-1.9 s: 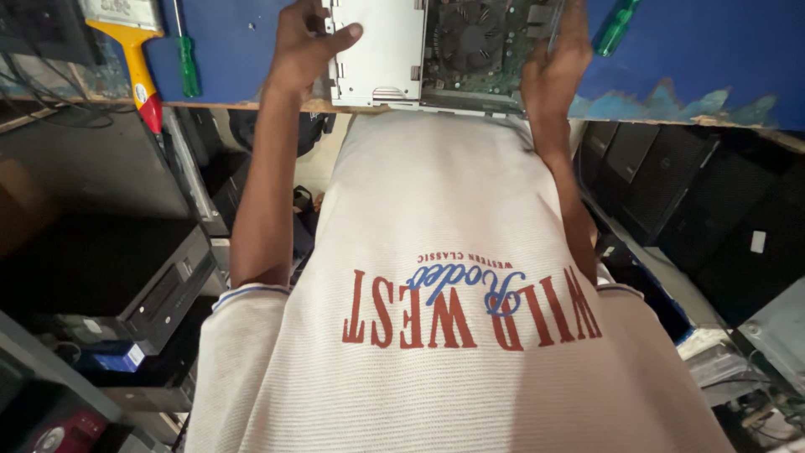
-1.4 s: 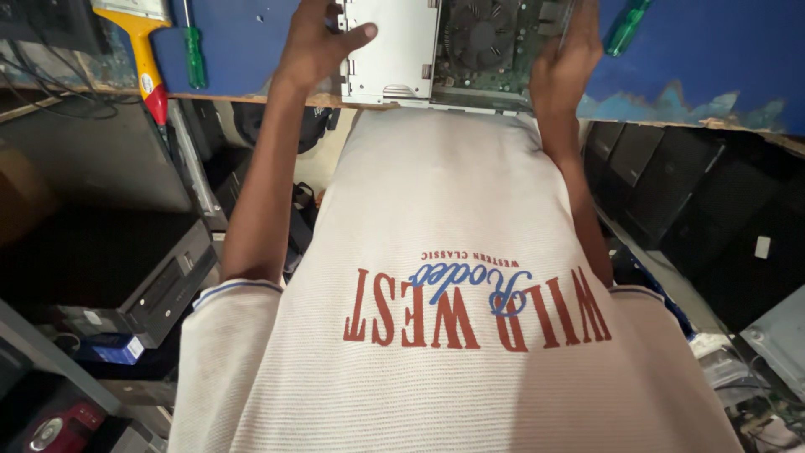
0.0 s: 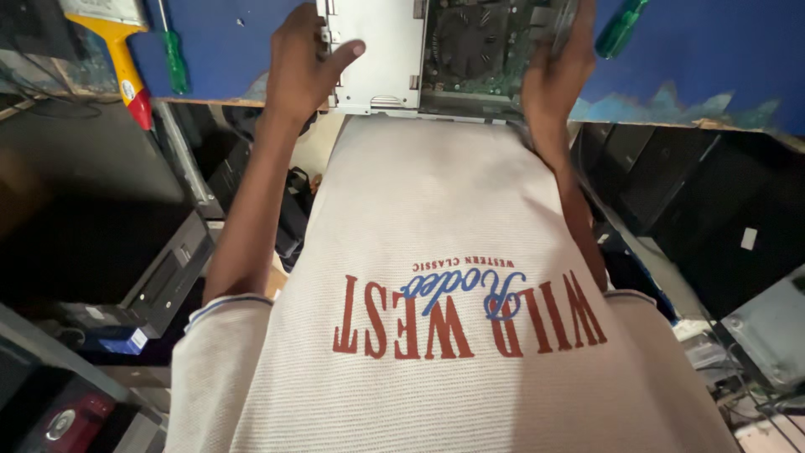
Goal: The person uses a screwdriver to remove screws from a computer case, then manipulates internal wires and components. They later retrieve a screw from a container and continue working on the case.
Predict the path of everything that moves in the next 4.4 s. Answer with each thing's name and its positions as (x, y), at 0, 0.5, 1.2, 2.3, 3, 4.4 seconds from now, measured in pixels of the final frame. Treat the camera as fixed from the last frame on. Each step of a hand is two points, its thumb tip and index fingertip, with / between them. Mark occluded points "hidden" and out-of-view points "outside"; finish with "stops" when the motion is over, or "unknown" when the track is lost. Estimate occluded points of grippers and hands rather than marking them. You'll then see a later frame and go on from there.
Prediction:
green-handled screwdriver with thick shaft: (623, 24) (623, 24) (623, 24) outside outside outside
open metal computer case: (440, 53) (438, 72) (447, 54) outside stops
small silver screw: (239, 21) (239, 21) (239, 21) outside hidden outside
left hand: (358, 48)/(331, 16) (360, 72)/(337, 17) (364, 52)/outside outside outside outside
right hand: (551, 45)/outside (541, 71)/(572, 18) (552, 46)/outside outside outside outside

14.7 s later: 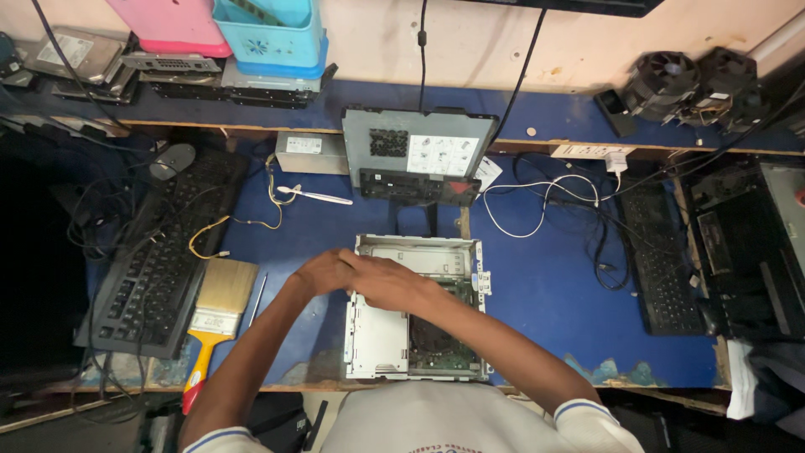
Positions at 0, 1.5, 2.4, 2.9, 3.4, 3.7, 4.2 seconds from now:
right hand: (362, 288)/(349, 280) (366, 295)/(357, 289) (375, 293)/(346, 283) (352, 289)/(350, 279) (371, 290)/(355, 285) (340, 296)/(348, 280) (367, 291)/(353, 287)

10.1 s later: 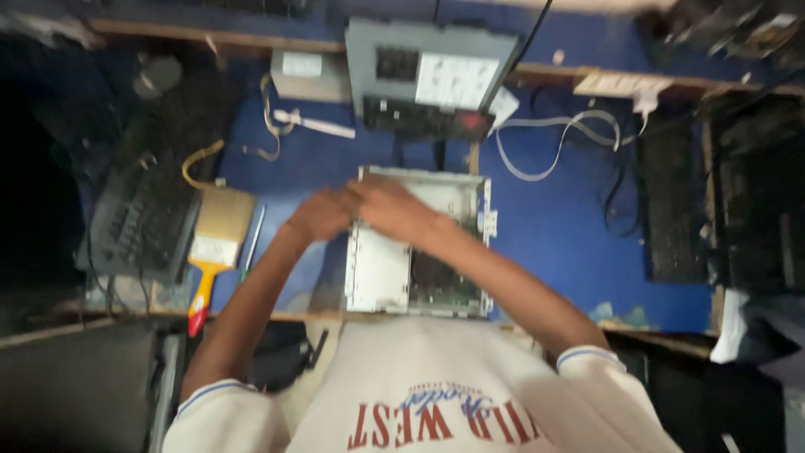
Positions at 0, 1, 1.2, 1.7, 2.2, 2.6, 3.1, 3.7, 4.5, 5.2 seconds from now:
green-handled screwdriver with thick shaft: hidden (351, 220) (351, 225) (349, 227) (352, 231) (317, 222) (283, 253) (275, 277) (282, 284) (255, 299)
left hand: (345, 219)/(358, 205) (367, 215)/(355, 211) (367, 219)/(355, 213) (366, 221)/(355, 212) (366, 224)/(359, 213) (332, 220)/(314, 212) (291, 250)/(276, 249) (281, 280)/(266, 279) (290, 288)/(271, 292) (264, 303)/(240, 303)
right hand: (361, 212)/(345, 193) (370, 213)/(357, 203) (372, 217)/(361, 207) (373, 222)/(354, 210) (377, 226)/(361, 218) (423, 223)/(427, 206) (462, 268)/(462, 254) (549, 299)/(554, 289) (534, 421)/(551, 427) outside

